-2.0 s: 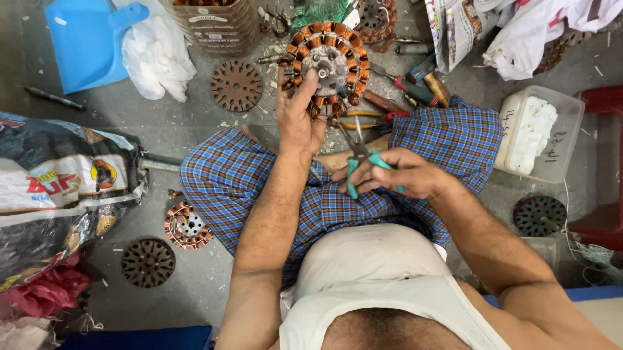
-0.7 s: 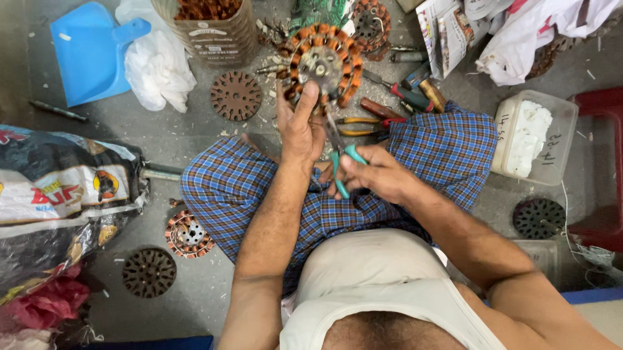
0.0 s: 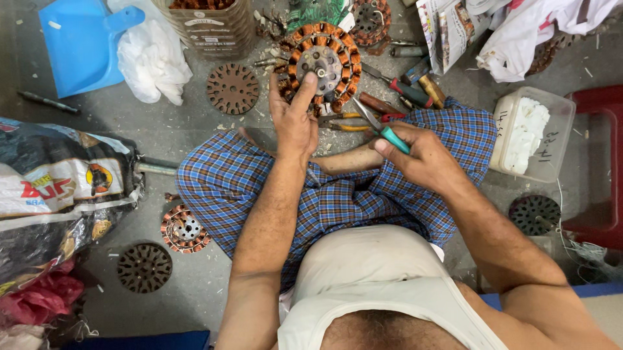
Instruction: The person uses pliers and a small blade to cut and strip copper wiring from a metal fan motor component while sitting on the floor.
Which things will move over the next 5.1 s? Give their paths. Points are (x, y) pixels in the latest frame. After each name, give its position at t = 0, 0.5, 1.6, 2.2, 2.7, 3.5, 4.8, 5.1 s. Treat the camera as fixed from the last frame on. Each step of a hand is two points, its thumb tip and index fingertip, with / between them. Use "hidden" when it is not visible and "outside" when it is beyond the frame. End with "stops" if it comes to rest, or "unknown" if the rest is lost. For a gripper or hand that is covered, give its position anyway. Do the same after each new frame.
fan motor stator with copper coils: (319, 67) (329, 76) (328, 71) (321, 63) (321, 69) (333, 77) (342, 90) (328, 76)
teal-handled long-nose pliers: (382, 130) (370, 137) (357, 146) (341, 144) (385, 128) (371, 138) (374, 152) (384, 154)
left hand: (311, 81)/(279, 67) (319, 85)/(294, 66) (317, 86)/(288, 70) (310, 91)/(294, 57) (319, 91)/(285, 72) (330, 95)/(315, 58) (331, 99)/(318, 61) (316, 80)/(304, 62)
right hand: (377, 146)/(378, 144) (370, 141)/(370, 163) (378, 140)/(361, 174) (351, 158)/(338, 169) (384, 144)/(382, 139) (376, 147)/(369, 168) (387, 148)/(372, 162) (394, 165)/(373, 172)

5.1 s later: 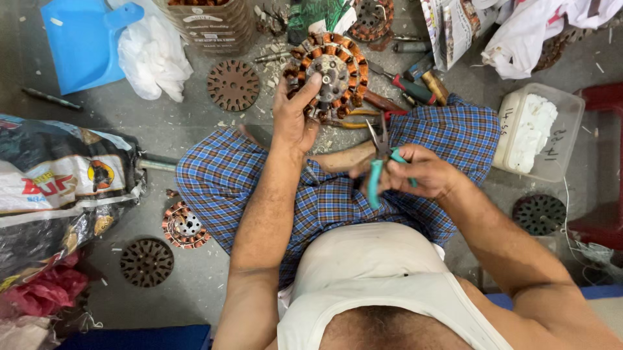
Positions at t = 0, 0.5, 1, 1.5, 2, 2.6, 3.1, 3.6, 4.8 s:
fan motor stator with copper coils: (327, 75) (333, 79) (339, 75) (324, 72) (336, 86) (343, 97) (328, 80) (331, 85) (324, 75)
teal-handled long-nose pliers: (383, 154) (363, 148) (362, 144) (389, 133) (381, 139) (373, 151) (369, 160) (356, 155) (376, 138)
left hand: (315, 79)/(303, 62) (320, 82)/(312, 65) (317, 88)/(317, 61) (317, 88)/(294, 58) (326, 93)/(312, 62) (335, 97)/(324, 68) (315, 84)/(302, 57) (319, 88)/(307, 60) (317, 86)/(299, 64)
right hand: (393, 164)/(372, 172) (383, 143)/(364, 171) (364, 150)/(364, 169) (389, 151)/(381, 149) (383, 145)/(384, 165) (384, 153)/(376, 178) (387, 177)/(363, 185) (366, 163)/(363, 181) (372, 151)/(369, 154)

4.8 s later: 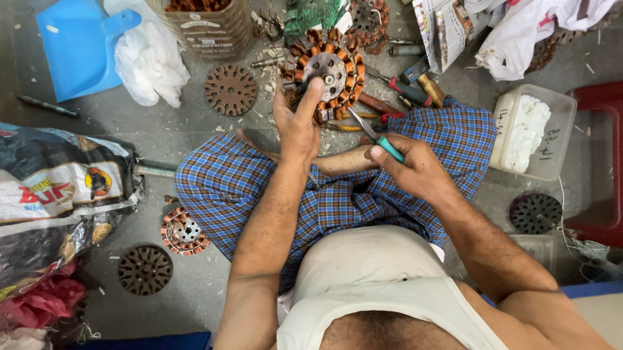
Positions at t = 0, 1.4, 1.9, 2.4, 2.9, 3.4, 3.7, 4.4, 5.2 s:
teal-handled long-nose pliers: (376, 137) (371, 150) (359, 152) (356, 147) (357, 143) (383, 135) (386, 129) (370, 160) (362, 152)
left hand: (316, 86)/(297, 64) (324, 96)/(320, 72) (320, 91)/(315, 70) (321, 91)/(313, 68) (320, 94)/(304, 58) (309, 86)/(276, 70) (313, 88)/(290, 63) (310, 93)/(297, 64) (317, 92)/(298, 61)
right hand: (372, 151)/(369, 154) (399, 163)/(384, 187) (385, 164)/(360, 184) (380, 151)/(353, 176) (357, 156)/(358, 170) (380, 154)/(375, 154) (384, 146)/(384, 140) (390, 174)/(367, 181) (374, 157)/(364, 176)

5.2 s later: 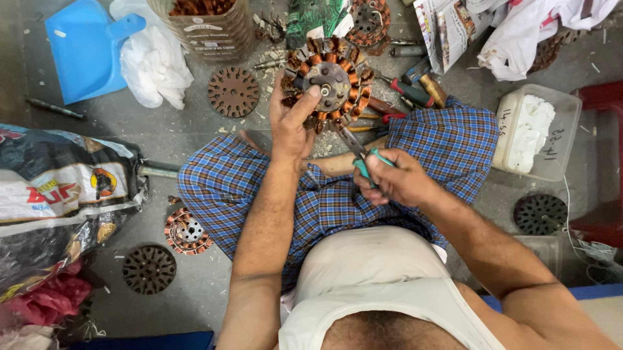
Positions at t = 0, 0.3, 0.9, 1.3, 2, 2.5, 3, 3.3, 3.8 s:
fan motor stator with copper coils: (327, 85) (327, 79) (310, 74) (313, 78) (308, 78) (314, 78) (319, 75) (309, 75) (320, 81)
teal-handled long-nose pliers: (360, 153) (354, 152) (353, 157) (376, 135) (371, 154) (349, 146) (352, 145) (347, 156) (363, 147)
left hand: (314, 93)/(295, 63) (306, 97)/(302, 60) (302, 89)/(286, 69) (306, 89)/(286, 67) (297, 88)/(285, 65) (302, 91)/(292, 70) (308, 92)/(280, 72) (296, 88)/(287, 66) (306, 91)/(300, 72)
right hand: (372, 157)/(362, 176) (366, 160)/(351, 174) (378, 175)/(357, 182) (383, 156)/(373, 154) (390, 168)/(370, 183) (373, 145)/(346, 173) (354, 160)/(356, 174) (358, 171)/(338, 173) (390, 140)/(378, 179)

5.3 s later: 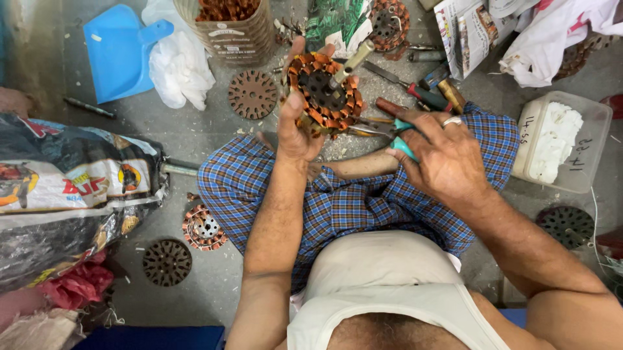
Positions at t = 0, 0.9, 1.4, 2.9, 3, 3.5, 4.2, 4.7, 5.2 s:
fan motor stator with copper coils: (323, 92) (326, 90) (316, 84) (231, 82) (231, 83) (237, 85) (236, 82) (230, 82) (237, 80)
teal-handled long-nose pliers: (391, 131) (380, 127) (389, 128) (318, 113) (318, 120) (311, 122) (335, 55) (312, 72) (319, 113)
left hand: (297, 99)/(302, 44) (315, 99)/(288, 45) (292, 106)/(316, 42) (231, 94)/(193, 47) (232, 91)/(193, 51) (232, 94)/(197, 56) (196, 85)/(216, 53) (200, 88)/(227, 58) (240, 84)/(237, 56)
right hand: (392, 155)/(403, 136) (372, 141)/(386, 133) (389, 135)/(382, 157) (322, 134)/(332, 120) (317, 140)/(327, 132) (308, 140)/(319, 129) (325, 91)/(327, 93) (317, 93)/(321, 82) (320, 134)/(335, 128)

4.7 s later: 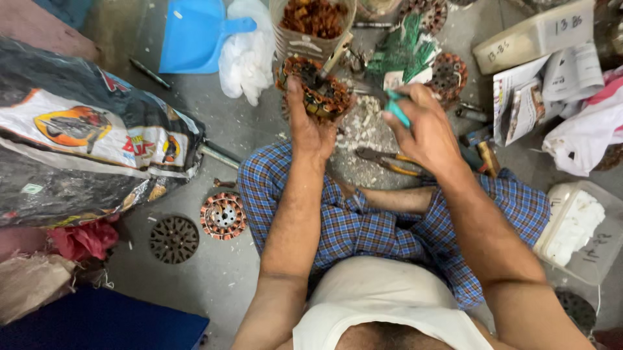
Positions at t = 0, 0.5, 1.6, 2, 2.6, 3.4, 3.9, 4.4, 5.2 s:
fan motor stator with copper coils: (313, 88) (323, 89) (323, 93) (319, 92) (331, 95) (332, 94) (339, 95) (341, 96) (330, 93)
teal-handled long-nose pliers: (386, 99) (379, 136) (418, 96) (382, 53) (391, 128) (382, 140) (396, 136) (385, 135) (428, 118)
left hand: (291, 87)/(314, 68) (327, 93)/(326, 68) (290, 87)/(319, 62) (290, 88)/(295, 61) (311, 86)/(301, 56) (316, 90)/(328, 62) (327, 98)/(313, 59) (346, 95)/(314, 63) (302, 84)/(324, 66)
right hand: (386, 119)/(391, 110) (374, 155)/(389, 154) (407, 121)/(400, 121) (384, 75)/(387, 59) (396, 147)/(402, 132) (385, 157)/(392, 153) (398, 158)/(406, 143) (380, 158)/(392, 149) (417, 143)/(404, 135)

